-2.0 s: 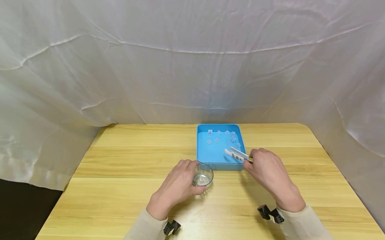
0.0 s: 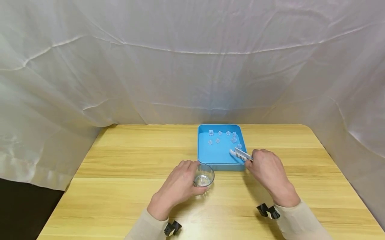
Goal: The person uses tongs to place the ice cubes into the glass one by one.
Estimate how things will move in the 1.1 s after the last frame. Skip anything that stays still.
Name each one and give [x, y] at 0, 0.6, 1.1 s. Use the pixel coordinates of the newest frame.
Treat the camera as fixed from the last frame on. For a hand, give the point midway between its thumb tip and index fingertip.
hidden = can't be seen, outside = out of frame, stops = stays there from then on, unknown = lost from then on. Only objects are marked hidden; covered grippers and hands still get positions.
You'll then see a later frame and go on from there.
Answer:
white-tipped tongs: [242, 155] [239, 144] [237, 141]
right hand: [254, 164] [252, 153] [247, 146]

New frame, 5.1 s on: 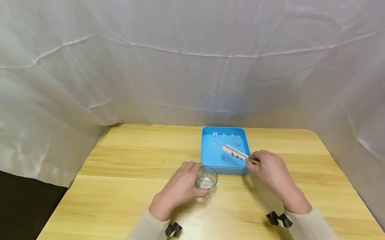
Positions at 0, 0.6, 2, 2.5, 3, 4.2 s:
white-tipped tongs: [239, 155] [232, 165] [228, 176] [229, 173] [235, 155] [232, 146]
clear ice cube: [225, 147] [212, 156] hidden hidden hidden hidden
right hand: [251, 164] [243, 173] [239, 181] [239, 178] [245, 162] [242, 154]

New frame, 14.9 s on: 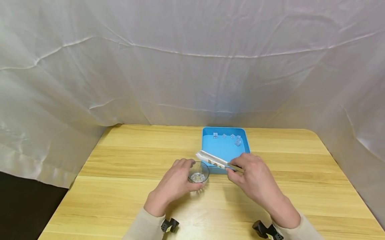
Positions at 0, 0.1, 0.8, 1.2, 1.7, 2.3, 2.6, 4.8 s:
white-tipped tongs: [218, 162] [217, 163] [219, 172] [220, 173] [220, 173] [220, 173] [220, 173] [237, 149]
clear ice cube: [199, 154] [198, 156] [198, 166] hidden hidden hidden hidden hidden
right hand: [229, 169] [229, 171] [229, 179] [229, 179] [229, 178] [229, 178] [229, 178] [246, 157]

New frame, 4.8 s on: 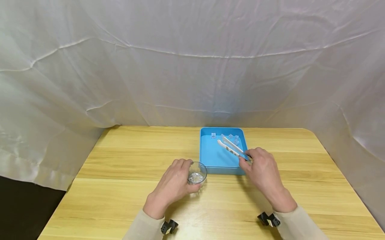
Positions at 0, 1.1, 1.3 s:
white-tipped tongs: [235, 149] [242, 145] hidden

